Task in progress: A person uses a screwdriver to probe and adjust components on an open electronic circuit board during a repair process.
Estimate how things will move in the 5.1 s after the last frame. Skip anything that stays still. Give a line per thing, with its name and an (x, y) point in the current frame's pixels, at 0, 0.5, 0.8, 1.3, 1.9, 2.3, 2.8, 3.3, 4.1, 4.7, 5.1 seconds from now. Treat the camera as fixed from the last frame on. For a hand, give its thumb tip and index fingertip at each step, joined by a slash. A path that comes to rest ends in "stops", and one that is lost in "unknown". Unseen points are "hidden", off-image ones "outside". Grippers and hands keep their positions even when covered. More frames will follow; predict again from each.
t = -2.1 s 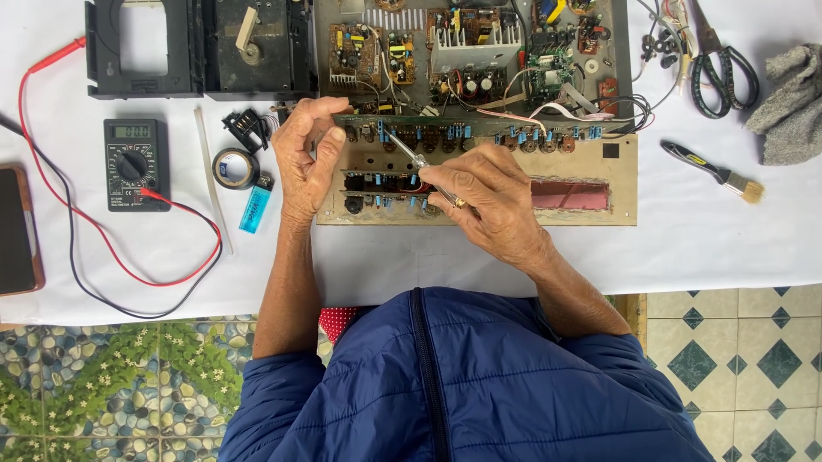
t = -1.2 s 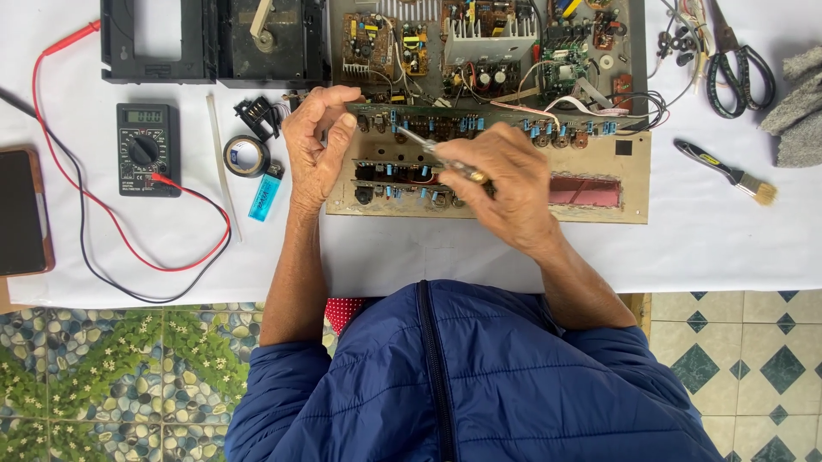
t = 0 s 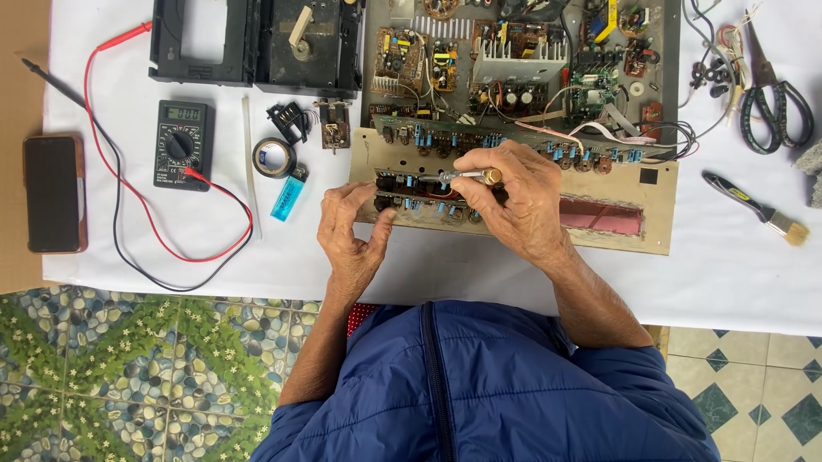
clear-handled screwdriver with brass cap: (460, 177) (475, 180) (459, 185) (474, 169) (456, 174) (465, 173) (474, 173) (468, 171) (493, 182) (505, 184) (514, 191)
left hand: (393, 205)/(376, 189) (388, 191)/(376, 191) (388, 189)/(377, 189) (404, 207)/(376, 176) (422, 193)/(395, 166) (428, 196)/(395, 167) (430, 195)/(397, 169) stops
right hand: (456, 173)/(458, 159) (471, 178)/(473, 164) (445, 184)/(447, 173) (460, 163)/(461, 155) (441, 165)/(448, 171) (449, 165)/(453, 170) (462, 162)/(467, 173) (451, 164)/(459, 169) (482, 168)/(486, 179) (490, 170)/(495, 178) (501, 175)/(504, 184)

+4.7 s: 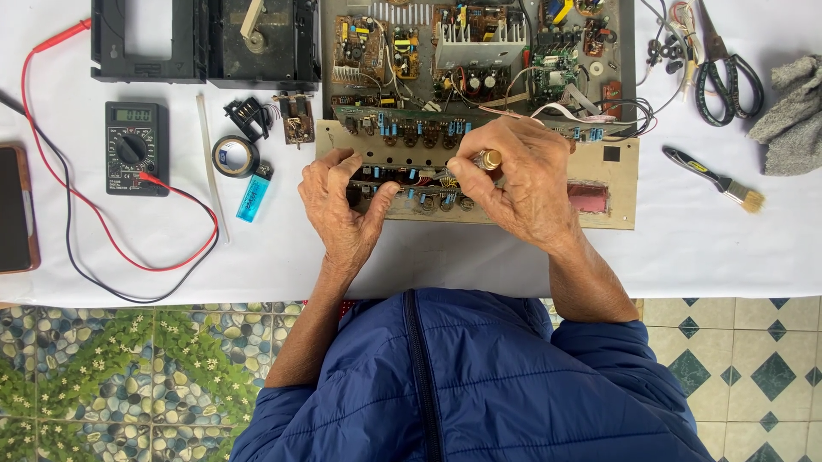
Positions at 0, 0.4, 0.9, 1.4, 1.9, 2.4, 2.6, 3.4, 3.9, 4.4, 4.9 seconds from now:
clear-handled screwdriver with brass cap: (469, 166) (478, 172) (495, 178) (496, 180) (500, 185) (505, 189) (502, 183) (507, 181) (514, 184) (516, 182) (508, 180)
right hand: (454, 152)/(459, 160) (464, 156)/(468, 165) (486, 164)/(490, 169) (491, 166)/(491, 170) (495, 172)/(497, 173) (496, 177)/(502, 180) (496, 171)/(500, 174) (505, 171)/(506, 173) (510, 172)/(510, 175) (515, 169)/(513, 170) (501, 170)/(502, 174)

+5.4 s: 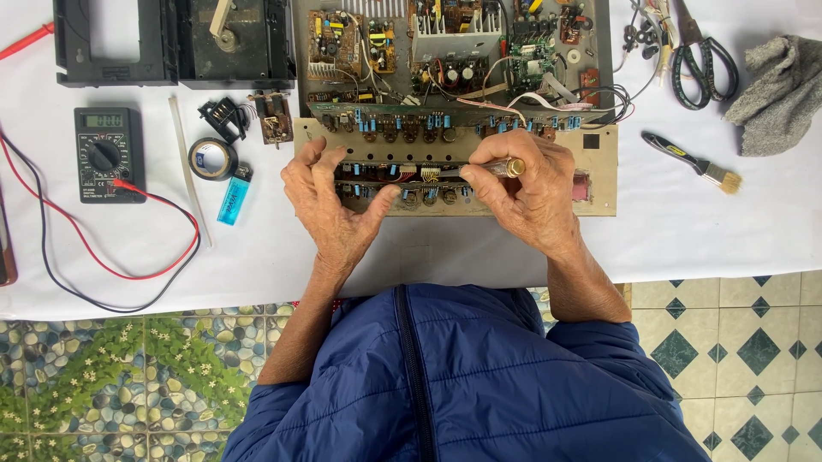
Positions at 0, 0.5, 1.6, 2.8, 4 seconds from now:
clear-handled screwdriver with brass cap: (480, 169) (481, 165) (476, 167) (474, 175) (528, 176)
left hand: (397, 185)/(343, 154) (402, 179)/(362, 154) (402, 181)/(363, 155) (403, 182)/(363, 155) (447, 178)/(433, 157)
right hand: (462, 164)/(472, 155) (482, 152)/(473, 153) (481, 165)/(475, 152) (473, 166)/(472, 161) (543, 174)/(536, 166)

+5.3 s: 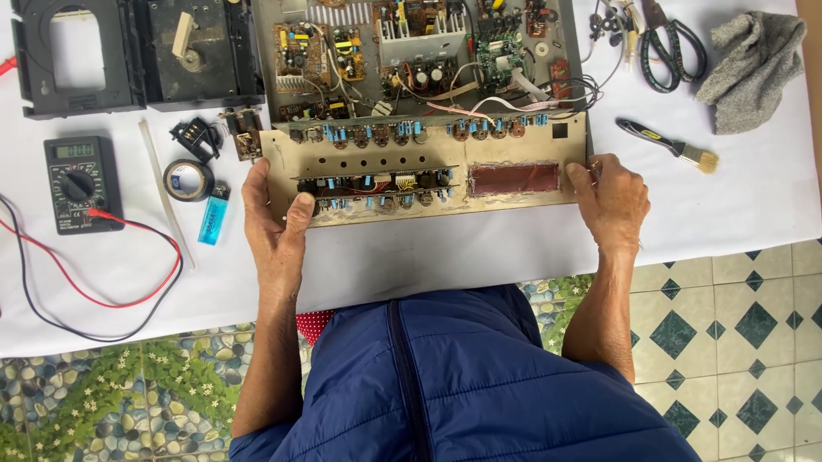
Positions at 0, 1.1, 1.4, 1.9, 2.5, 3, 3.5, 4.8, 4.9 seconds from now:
clear-handled screwdriver with brass cap: (595, 172) (613, 149) (614, 143) (607, 144) (689, 149) (467, 168) (447, 154) (402, 159) (401, 156)
left hand: (306, 196)/(261, 162) (334, 186)/(273, 150) (339, 186)/(286, 150) (339, 187)/(308, 157) (358, 209)/(279, 155) (431, 240)/(420, 215) (380, 179)/(365, 149) (363, 182)/(346, 159) (368, 193)/(340, 158)
right hand: (580, 166)/(593, 169) (588, 148)/(596, 128) (595, 139)/(595, 130) (592, 141)/(596, 129) (684, 125)/(678, 126) (458, 178)/(447, 156) (430, 158)/(431, 152) (377, 171)/(376, 159) (373, 166)/(387, 154)

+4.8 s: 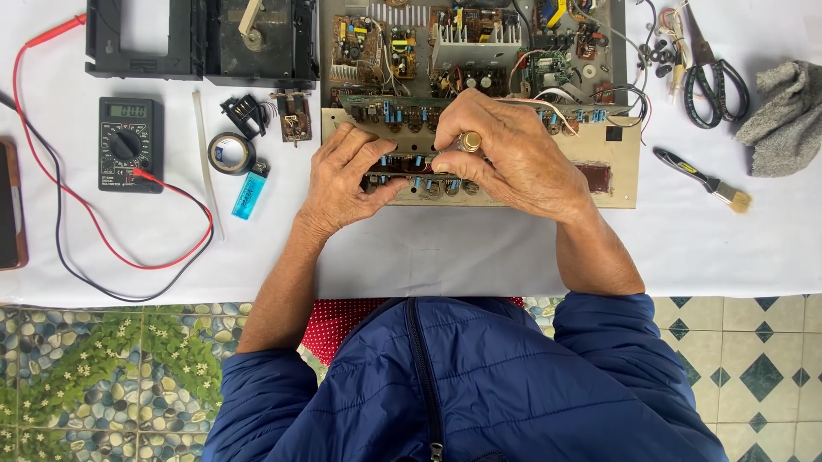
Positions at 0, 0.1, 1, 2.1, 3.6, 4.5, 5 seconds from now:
clear-handled screwdriver with brass cap: (460, 149) (462, 145) (377, 151) (384, 153) (362, 182) (372, 145) (380, 147)
left hand: (405, 173)/(394, 147) (411, 183)/(389, 145) (330, 120)/(338, 123) (334, 122)/(340, 128) (286, 389)/(299, 372) (307, 321)/(326, 315) (276, 354)/(304, 337)
right hand: (433, 157)/(433, 146) (432, 151)/(447, 140) (357, 164)/(362, 155) (360, 167)/(367, 157) (345, 185)/(352, 174) (354, 159)/(358, 143) (360, 160)/(366, 146)

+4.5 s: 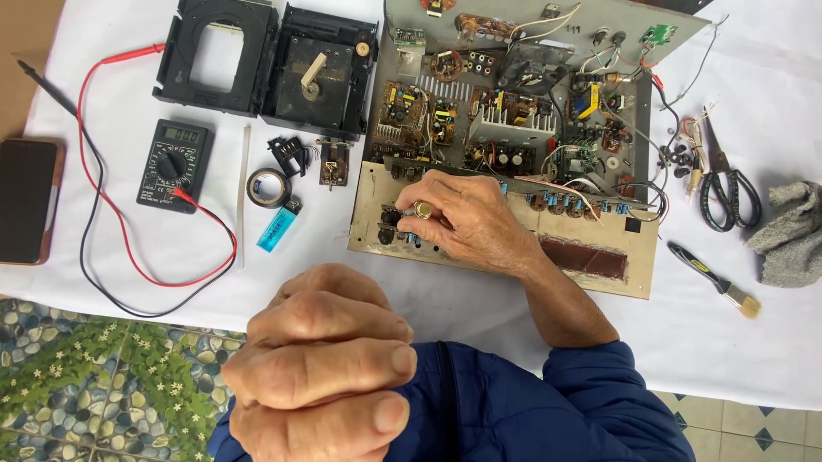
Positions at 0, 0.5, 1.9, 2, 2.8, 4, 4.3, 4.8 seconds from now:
clear-handled screwdriver with brass cap: (416, 212) (424, 215) (414, 225) (414, 221) (398, 222) (414, 222) (421, 227) (432, 218)
left hand: (376, 409)/(394, 406) (349, 443)/(371, 425) (396, 234)/(378, 202) (399, 235)/(380, 200) (419, 246)/(389, 205) (410, 247)/(392, 207) stops
right hand: (397, 221)/(404, 208) (403, 224)/(412, 213) (404, 228)/(401, 224) (403, 224)/(402, 222) (384, 227)/(388, 222) (403, 228)/(406, 225) (410, 231)/(410, 231) (417, 219)/(414, 215)

